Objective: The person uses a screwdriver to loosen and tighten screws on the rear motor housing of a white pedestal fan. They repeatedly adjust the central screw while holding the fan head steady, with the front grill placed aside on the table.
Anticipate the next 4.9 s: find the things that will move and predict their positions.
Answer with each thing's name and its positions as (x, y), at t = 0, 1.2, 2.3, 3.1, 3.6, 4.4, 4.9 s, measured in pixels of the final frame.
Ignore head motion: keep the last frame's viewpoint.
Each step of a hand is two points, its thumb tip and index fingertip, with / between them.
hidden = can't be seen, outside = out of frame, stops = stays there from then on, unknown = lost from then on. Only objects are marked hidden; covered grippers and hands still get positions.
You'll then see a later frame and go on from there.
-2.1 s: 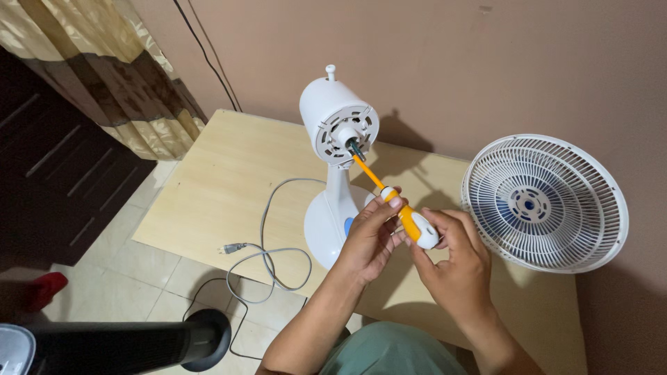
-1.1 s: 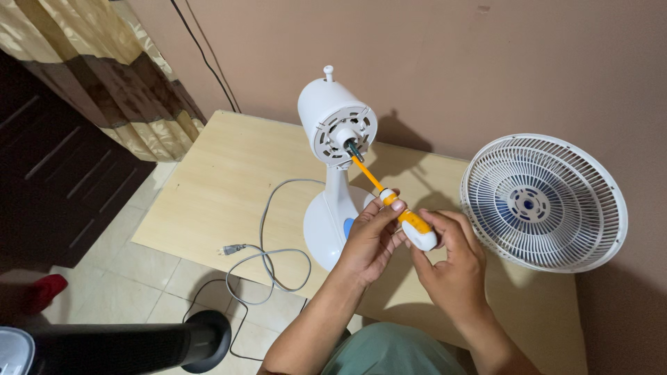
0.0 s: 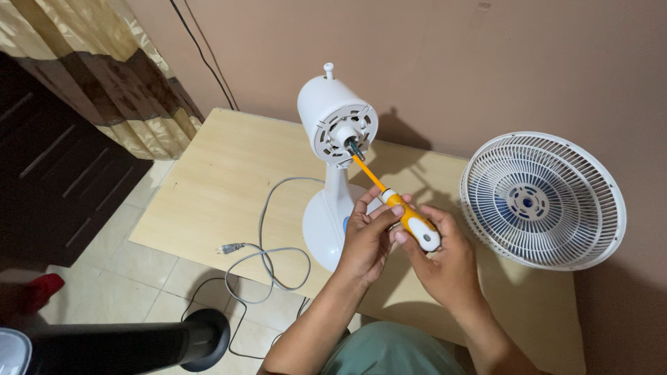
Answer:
orange and white screwdriver: (397, 204) (395, 199) (393, 197) (397, 194) (420, 212) (540, 253) (506, 261)
small metal screw: hidden hidden hidden (354, 157) (360, 172) hidden hidden
left hand: (396, 211)/(383, 188) (379, 180)/(346, 151) (374, 175)/(346, 150) (378, 172)/(349, 152) (357, 170)/(358, 174) (438, 261)/(441, 261) (430, 249)/(423, 233)
right hand: (402, 238)/(422, 211) (406, 228)/(425, 205) (402, 230)/(423, 207) (427, 227)/(419, 231) (453, 245)/(449, 250) (557, 294)/(579, 282) (537, 296)/(544, 278)

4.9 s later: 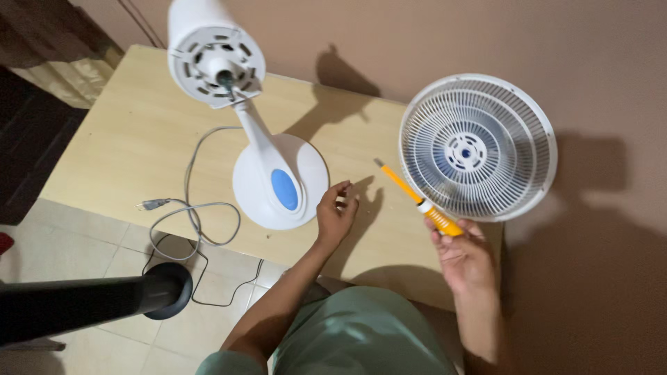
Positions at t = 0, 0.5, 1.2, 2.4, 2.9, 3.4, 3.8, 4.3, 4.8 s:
orange and white screwdriver: (424, 206) (302, 176) (249, 148) (200, 125) (204, 117) (187, 124) (222, 137) (230, 140) (227, 143)
white fan body with motor housing: (243, 109) (243, 109) (243, 109) (232, 105) (229, 105) (199, 105) stops
left hand: (356, 197)/(349, 180) (243, 139)/(249, 129) (209, 96)/(221, 88) (183, 1)/outside (183, 5)/outside (198, 119)/(211, 113) (234, 141)/(250, 128) (229, 145)/(253, 119) (238, 145)/(252, 134)
right hand: (449, 239)/(458, 222) (329, 211)/(339, 193) (259, 188)/(268, 162) (207, 162)/(213, 129) (240, 159)/(197, 126) (216, 172)/(182, 128) (217, 184)/(208, 130) (237, 190)/(250, 152) (243, 200)/(238, 150)

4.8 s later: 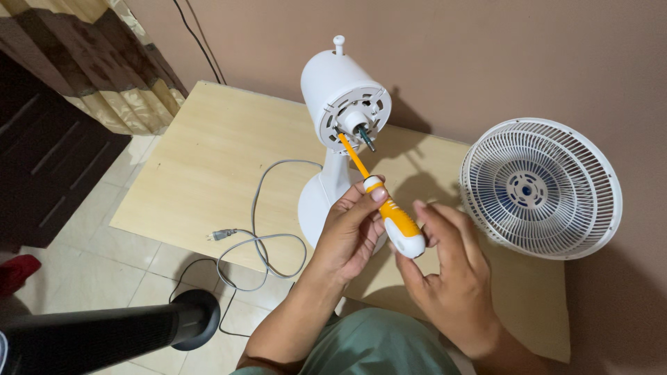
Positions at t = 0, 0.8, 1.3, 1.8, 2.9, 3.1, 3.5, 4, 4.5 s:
left hand: (378, 192)/(383, 181) (378, 192)/(388, 179) (374, 199)/(382, 178) (376, 195)/(386, 177) (380, 200)/(390, 183) (381, 200)/(387, 185) (375, 205)/(381, 173) (378, 200)/(385, 181) (374, 206)/(382, 175)
right hand: (403, 248)/(421, 204) (399, 246)/(407, 215) (395, 245)/(425, 208) (403, 244)/(421, 213) (399, 249)/(424, 222) (400, 248)/(415, 224) (390, 253)/(422, 215) (400, 254)/(411, 226) (402, 243)/(418, 220)

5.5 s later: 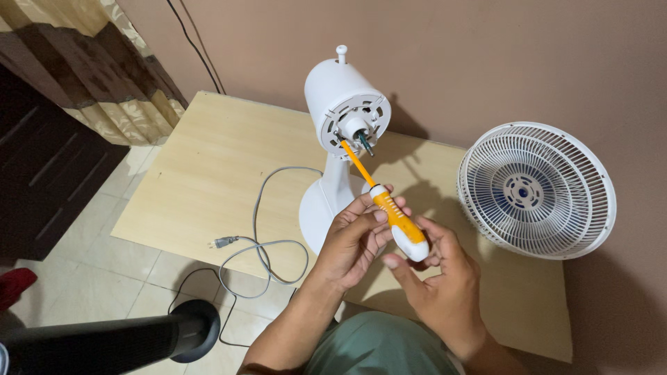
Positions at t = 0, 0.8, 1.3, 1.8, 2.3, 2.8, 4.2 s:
orange and white screwdriver: (384, 199) (378, 200) (379, 199) (381, 197) (382, 196) (381, 188) (505, 220)
left hand: (381, 213)/(390, 191) (381, 210)/(382, 186) (356, 176)/(332, 143) (354, 165)/(335, 139) (352, 161)/(333, 138) (352, 158)/(330, 137) (390, 211)/(393, 207)
right hand: (388, 256)/(418, 220) (386, 253)/(413, 220) (392, 242)/(409, 216) (394, 238)/(402, 222) (398, 235)/(402, 218) (400, 222)/(413, 198) (529, 260)/(543, 249)

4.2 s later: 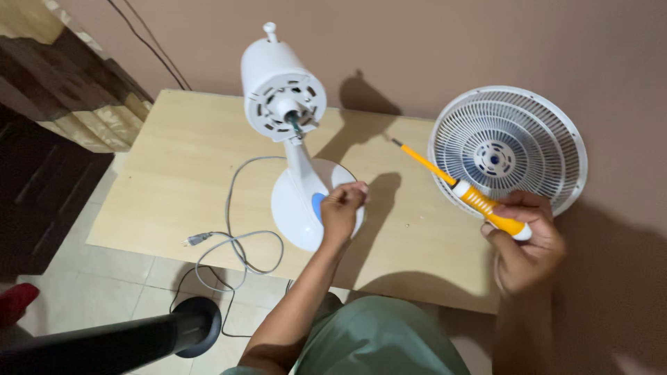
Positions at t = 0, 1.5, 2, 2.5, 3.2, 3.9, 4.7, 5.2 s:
orange and white screwdriver: (462, 189) (390, 191) (360, 168) (358, 161) (359, 157) (368, 146) (370, 134) (369, 139)
left hand: (360, 191)/(364, 187) (356, 155)/(349, 136) (330, 126)/(334, 111) (328, 122)/(333, 107) (329, 120)/(334, 110) (332, 121)/(334, 109) (365, 140)/(373, 137) (364, 144)/(375, 121)
right hand: (487, 227)/(498, 215) (428, 218)/(412, 207) (374, 198)/(376, 181) (373, 187)/(375, 175) (366, 190)/(372, 169) (380, 169)/(386, 159) (398, 165)/(368, 147) (401, 177)/(423, 145)

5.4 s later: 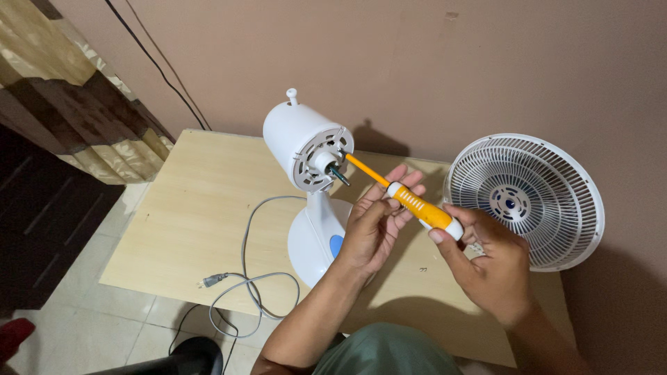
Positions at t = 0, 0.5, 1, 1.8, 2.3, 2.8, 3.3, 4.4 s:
left hand: (395, 199)/(403, 170) (415, 197)/(415, 185) (417, 209)/(411, 169) (413, 203)/(410, 171) (415, 193)/(415, 190) (413, 203)/(410, 169) (413, 192)/(412, 181) (406, 193)/(395, 172)
right hand: (436, 235)/(447, 208) (449, 229)/(451, 204) (443, 228)/(454, 202) (455, 219)/(451, 202) (452, 229)/(449, 220) (454, 211)/(443, 209) (437, 228)/(447, 213) (441, 231)/(459, 198)

